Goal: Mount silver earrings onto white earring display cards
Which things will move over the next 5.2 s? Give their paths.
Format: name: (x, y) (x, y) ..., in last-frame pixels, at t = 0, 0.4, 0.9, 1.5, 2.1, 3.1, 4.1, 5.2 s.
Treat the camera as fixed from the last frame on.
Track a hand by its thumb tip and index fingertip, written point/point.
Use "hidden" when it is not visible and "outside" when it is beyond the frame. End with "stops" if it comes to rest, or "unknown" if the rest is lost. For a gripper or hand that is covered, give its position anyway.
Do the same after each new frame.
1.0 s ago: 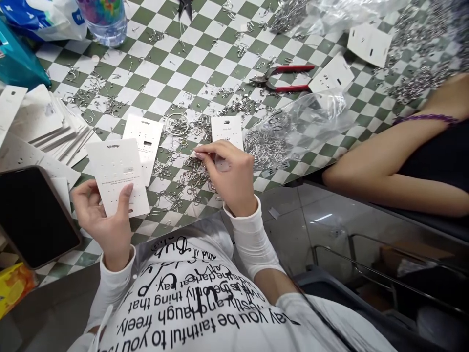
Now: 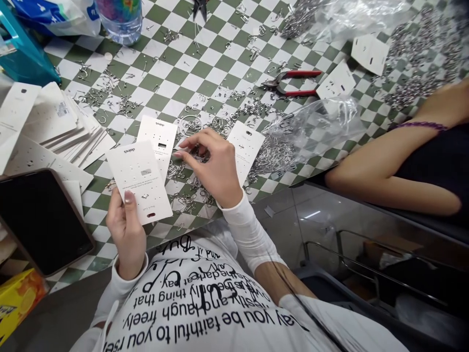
white earring display card: (139, 184) (144, 187) (196, 180) (164, 198) (107, 210) (110, 213) (125, 214) (93, 223)
left hand: (130, 190)/(135, 180) (153, 194)/(141, 185) (117, 223)/(132, 189) (163, 192)/(137, 176) (97, 199)/(99, 178) (99, 198)/(105, 180) (104, 196)/(111, 184) (75, 217)/(76, 207)
right hand: (176, 153)/(180, 150) (181, 150)/(181, 149) (219, 179)/(227, 172) (202, 99)/(204, 98) (181, 143)/(184, 142) (170, 169)/(174, 167) (160, 168)/(166, 167) (159, 199)/(158, 197)

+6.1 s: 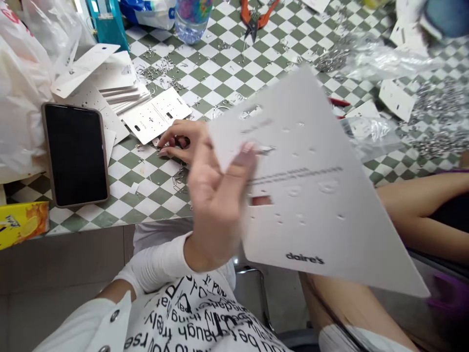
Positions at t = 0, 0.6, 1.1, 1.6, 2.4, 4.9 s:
white earring display card: (170, 209) (262, 204) (244, 202) (232, 183) (231, 184) (303, 159)
small silver earring: hidden hidden hidden (264, 132) (246, 164) hidden

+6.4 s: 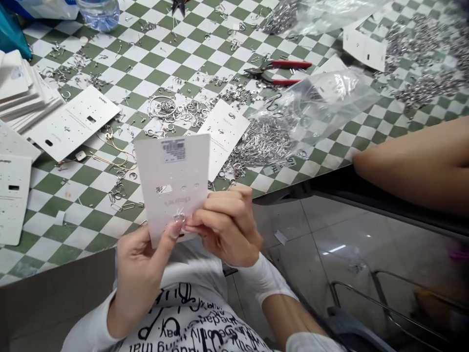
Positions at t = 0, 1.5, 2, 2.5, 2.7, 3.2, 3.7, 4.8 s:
white earring display card: (174, 186) (128, 201) (133, 200) (139, 199) (140, 199) (140, 198) (142, 198) (146, 195)
tiny silver earring back: hidden hidden hidden hidden (187, 207) (178, 214) (161, 220) (157, 222)
left hand: (179, 224)/(181, 240) (149, 230)/(141, 224) unknown
right hand: (193, 221)/(190, 215) (216, 184)/(215, 186) (207, 196)/(206, 198) (192, 202)/(197, 202) (187, 204)/(190, 204) (183, 214)/(183, 213) (163, 222)/(167, 220) (160, 223)/(159, 222)

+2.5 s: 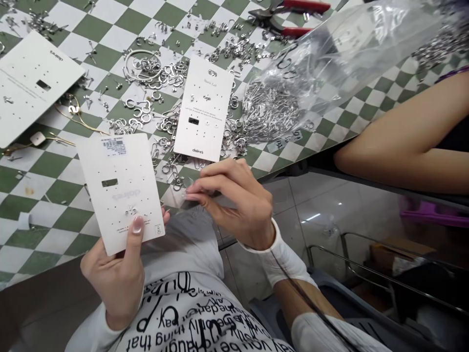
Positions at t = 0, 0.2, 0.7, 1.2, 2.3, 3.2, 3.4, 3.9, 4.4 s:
white earring display card: (122, 192) (124, 191) (122, 190) (126, 189) (129, 186) (131, 185) (131, 185) (136, 198) (176, 237)
tiny silver earring back: hidden (179, 196) (170, 205) (149, 217) (145, 218) (144, 219) (144, 218) (151, 228) hidden
left hand: (144, 222)/(139, 214) (144, 218)/(142, 216) (143, 219)/(141, 212) (144, 221)/(139, 215) (144, 222)/(146, 233) (144, 221)/(141, 214) (144, 221)/(142, 216) (141, 235)/(147, 230) unknown
right hand: (186, 190)/(191, 190) (179, 192)/(183, 192) (176, 205)/(175, 204) (151, 219)/(157, 215) (149, 219)/(148, 217) (154, 219)/(151, 229) (154, 217)/(149, 226) (162, 219)/(145, 214) (202, 233)/(205, 257)

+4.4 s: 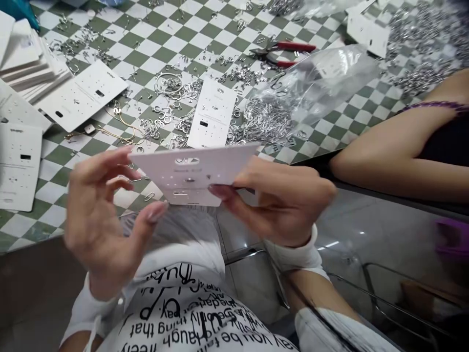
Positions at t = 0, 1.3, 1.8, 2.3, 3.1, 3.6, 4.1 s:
white earring display card: (194, 174) hidden (91, 195) (101, 195) (108, 197) (114, 198) (129, 200)
right hand: (210, 184)/(212, 192) (185, 195)/(183, 183) (193, 175)/(192, 175) (200, 168)/(198, 167) (198, 164)/(200, 167) (190, 180)/(191, 182) (183, 184)/(186, 184)

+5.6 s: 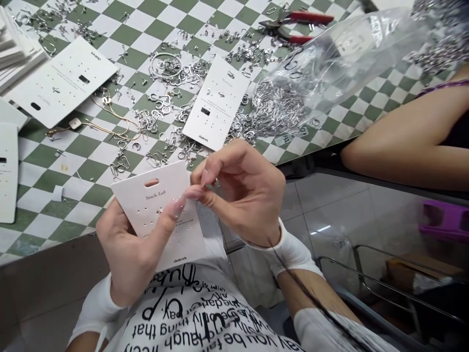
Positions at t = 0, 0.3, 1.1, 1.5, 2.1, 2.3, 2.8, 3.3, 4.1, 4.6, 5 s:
white earring display card: (161, 215) (149, 233) (147, 243) (143, 255) (140, 257) (140, 259) (135, 258) (134, 260) (134, 258) (139, 255) (138, 254)
left hand: (179, 200)/(160, 184) (162, 215)/(139, 204) (140, 236)/(147, 242) (136, 238)/(132, 245) (121, 240)/(129, 236) (118, 242)/(126, 245) (112, 242)/(124, 240) (114, 244)/(122, 246) (114, 246)/(130, 246) (120, 244)/(129, 248) (127, 246)/(129, 247)
right hand: (183, 192)/(205, 188) (248, 170)/(277, 175) (205, 162)/(201, 160) (198, 161)/(195, 163) (198, 188)/(197, 180) (188, 180)/(191, 180) (262, 174)/(271, 178) (225, 115)/(213, 78) (179, 36)/outside (222, 88)/(225, 81) (224, 84)/(236, 76)

